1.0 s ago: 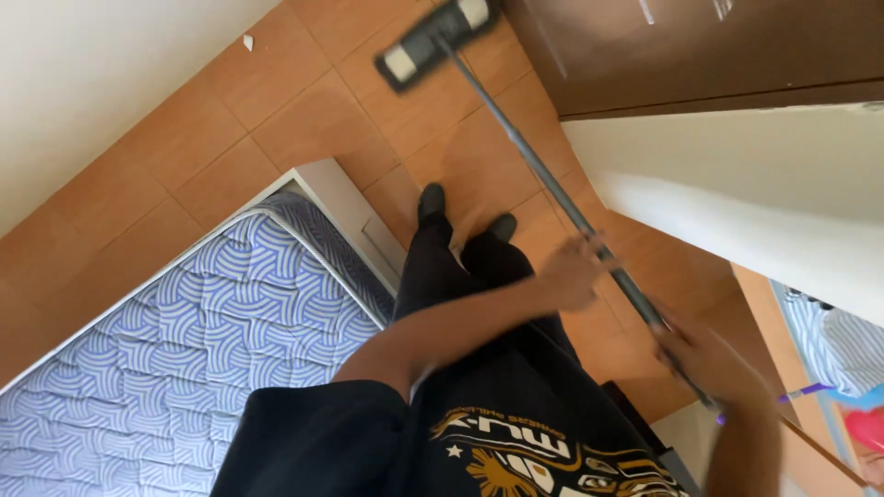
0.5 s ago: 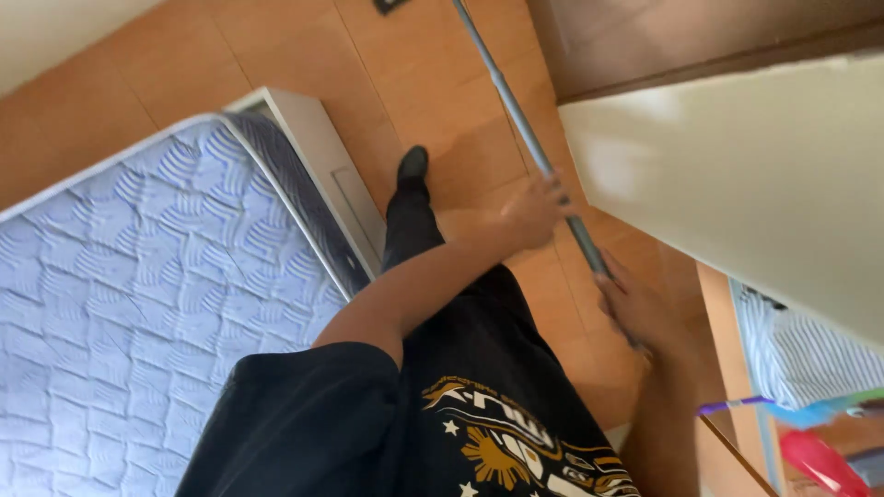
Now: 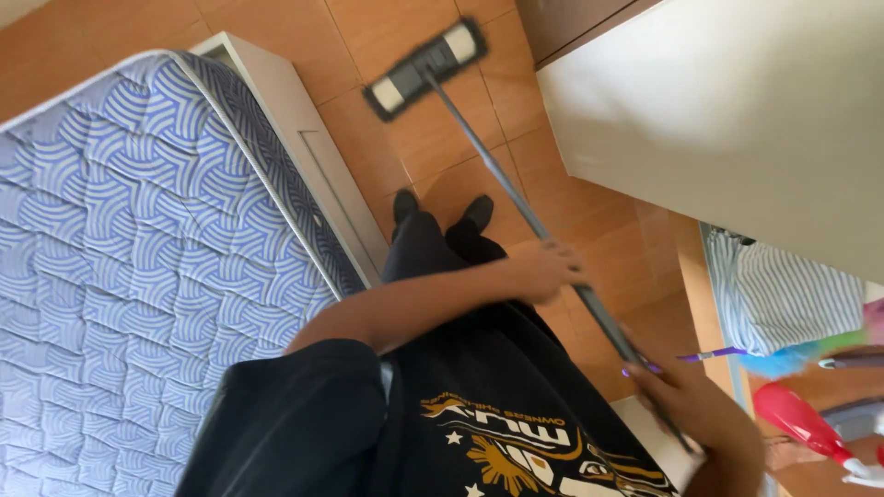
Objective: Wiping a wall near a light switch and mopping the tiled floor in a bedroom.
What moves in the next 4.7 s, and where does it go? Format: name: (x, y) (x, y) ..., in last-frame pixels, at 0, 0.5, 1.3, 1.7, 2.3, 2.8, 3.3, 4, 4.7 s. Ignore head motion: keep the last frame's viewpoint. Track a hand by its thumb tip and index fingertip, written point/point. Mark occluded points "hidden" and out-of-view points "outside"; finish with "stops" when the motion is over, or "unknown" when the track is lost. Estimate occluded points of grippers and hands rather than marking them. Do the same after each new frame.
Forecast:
flat mop with grey handle: (506, 185) (401, 105) (353, 90) (376, 89) outside outside outside outside outside
left hand: (555, 289)/(593, 286) (479, 221)/(485, 205) (426, 191)/(426, 183) (440, 187)/(446, 175) (417, 44)/(434, 24) outside (279, 47)/(275, 32) (371, 89)/(375, 68) (294, 50)/(289, 29)
right hand: (624, 370)/(618, 328) (525, 292)/(529, 291) (455, 257)/(458, 223) (466, 241)/(470, 211) (401, 73)/(412, 64) (255, 24)/(293, 2) (255, 100)/(284, 73) (384, 140)/(388, 127) (284, 97)/(286, 50)

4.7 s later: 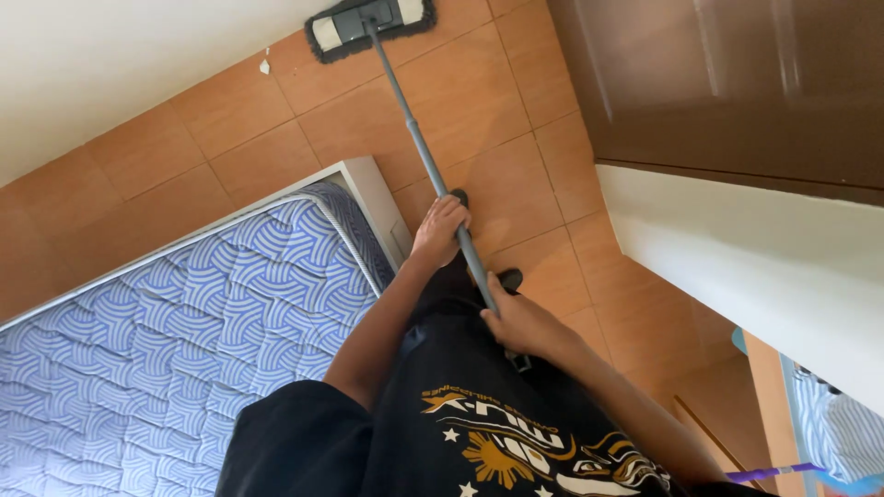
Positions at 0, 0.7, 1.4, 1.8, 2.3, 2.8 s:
flat mop with grey handle: (421, 145) (445, 189) (403, 161) (408, 175) (489, 234) (365, 186)
left hand: (458, 234)/(461, 224) (503, 250)/(507, 238) (460, 205)/(465, 195) (473, 217)/(478, 205) (560, 288)/(568, 279) (427, 231)/(428, 217)
right hand: (485, 310)/(485, 269) (560, 333)/(549, 291) (510, 271)/(495, 241) (538, 293)/(521, 260) (632, 374)/(625, 339) (480, 297)/(474, 263)

